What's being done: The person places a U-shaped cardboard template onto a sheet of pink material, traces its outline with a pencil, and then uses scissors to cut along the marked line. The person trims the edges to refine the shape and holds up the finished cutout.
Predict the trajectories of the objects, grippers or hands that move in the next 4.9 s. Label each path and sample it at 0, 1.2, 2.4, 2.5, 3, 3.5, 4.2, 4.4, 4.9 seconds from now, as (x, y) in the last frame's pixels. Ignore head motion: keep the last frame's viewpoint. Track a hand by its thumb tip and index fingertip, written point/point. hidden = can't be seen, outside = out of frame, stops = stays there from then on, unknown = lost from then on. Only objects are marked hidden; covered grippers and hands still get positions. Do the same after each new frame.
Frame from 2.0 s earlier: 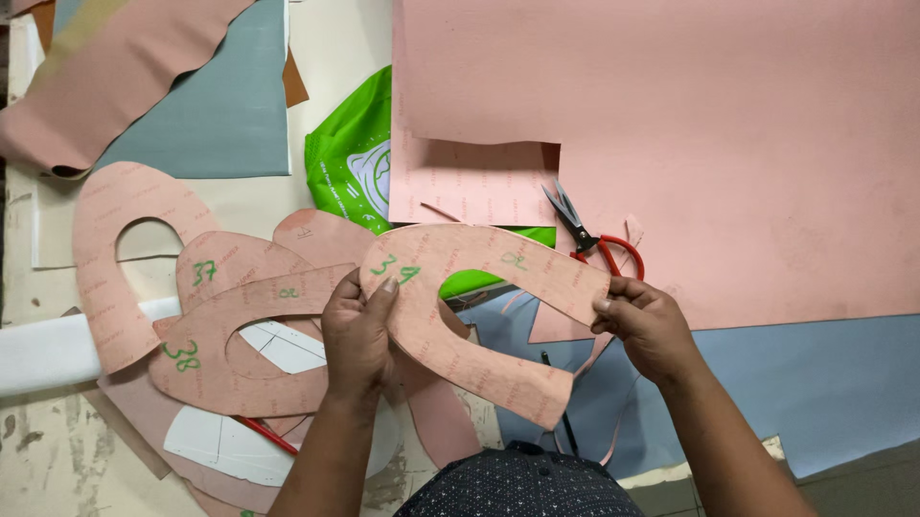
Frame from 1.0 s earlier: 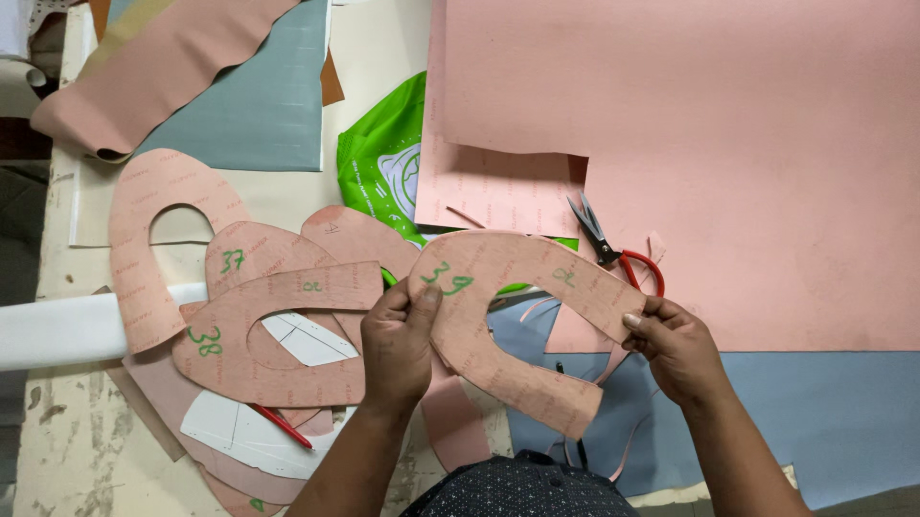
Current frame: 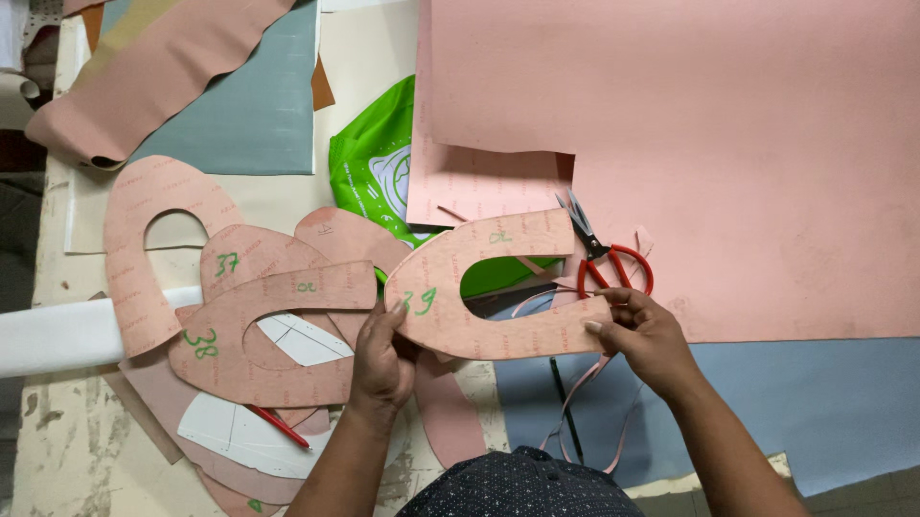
U-shaped cardboard template marked 39: (446, 290) (624, 172) stops
plain pink U-shaped cutout: hidden (504, 368) (458, 238) (431, 221) (508, 230) stops
dark pencil: (565, 404) (596, 422) (655, 267) (653, 259) (593, 236) (575, 219) stops
left hand: (391, 299)/(412, 279) (503, 400)/(497, 372) (431, 241)/(432, 230) (414, 239)/(413, 231) (493, 230)/(493, 220) stops
right hand: (595, 323)/(598, 297) (617, 467)/(633, 458) (629, 285)/(617, 279) (608, 270)/(595, 261) (550, 222)/(549, 214) (540, 210)/(537, 207) stops

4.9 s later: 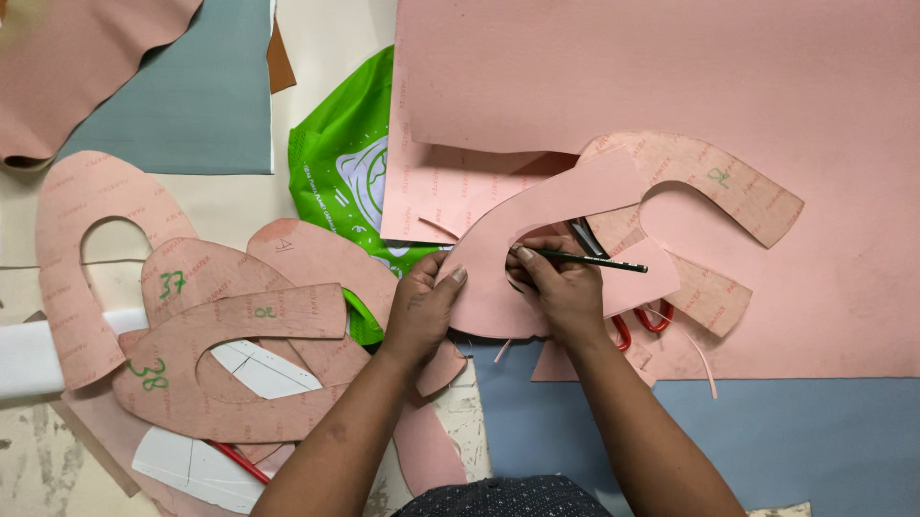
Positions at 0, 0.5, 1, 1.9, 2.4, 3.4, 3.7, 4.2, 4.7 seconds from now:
plain pink U-shaped cutout: (486, 270) (485, 270) (485, 270) (487, 267) (487, 267) (500, 289) stops
dark pencil: (578, 258) (578, 257) (575, 257) (575, 254) (577, 252) (590, 298) stops
right hand: (526, 251)/(525, 246) (528, 250)/(525, 244) (523, 253)/(520, 248) (522, 252)/(519, 248) (522, 255)/(518, 253) (545, 290)/(543, 281) stops

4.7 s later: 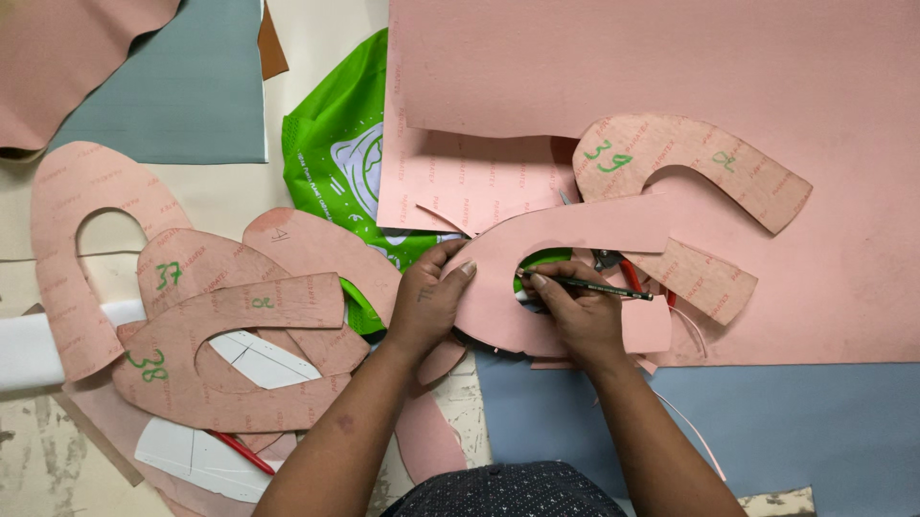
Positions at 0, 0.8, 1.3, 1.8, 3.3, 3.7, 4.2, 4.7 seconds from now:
dark pencil: (585, 284) (583, 284) (582, 282) (587, 279) (580, 311) (582, 309) (581, 312) (594, 314)
left hand: (471, 265)/(474, 246) (472, 265)/(474, 246) (471, 266)/(474, 246) (473, 271)/(466, 250) (471, 273)/(464, 249) (472, 273)/(465, 249) (471, 274)/(464, 250) (476, 284)/(458, 242)
right hand: (541, 280)/(538, 270) (538, 283)/(533, 275) (538, 283)/(533, 275) (541, 278)/(538, 273) (540, 303)/(536, 291) (540, 303)/(536, 293) (540, 308)/(537, 296) (550, 308)/(549, 292)

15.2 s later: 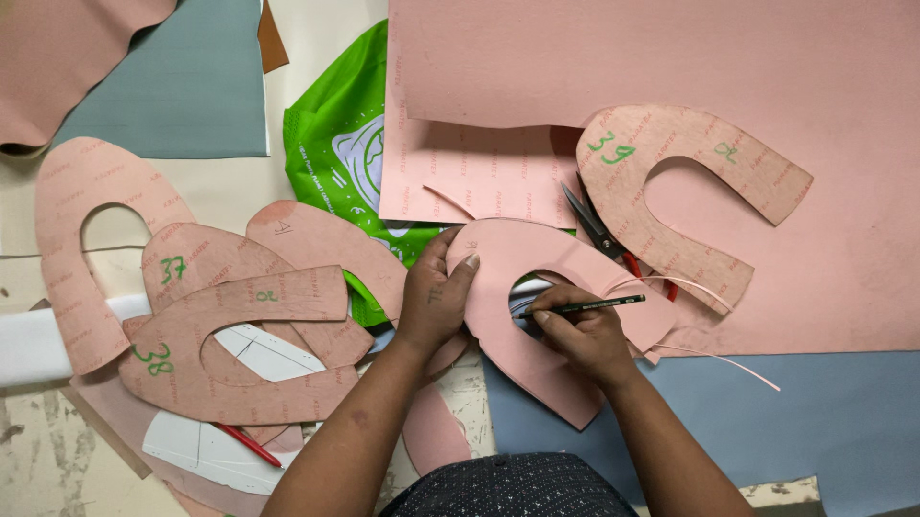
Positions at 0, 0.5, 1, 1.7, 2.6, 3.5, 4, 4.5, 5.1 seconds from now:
dark pencil: (581, 306) (598, 303) (637, 312) (578, 274) stops
left hand: (474, 259)/(469, 232) (474, 261)/(472, 234) (470, 322)/(461, 277) (470, 302)/(484, 295) stops
right hand: (541, 316)/(535, 312) (557, 307)/(552, 296) (585, 294)/(583, 278) (539, 265)/(535, 250) (538, 261)/(532, 247) (535, 266)/(531, 254) stops

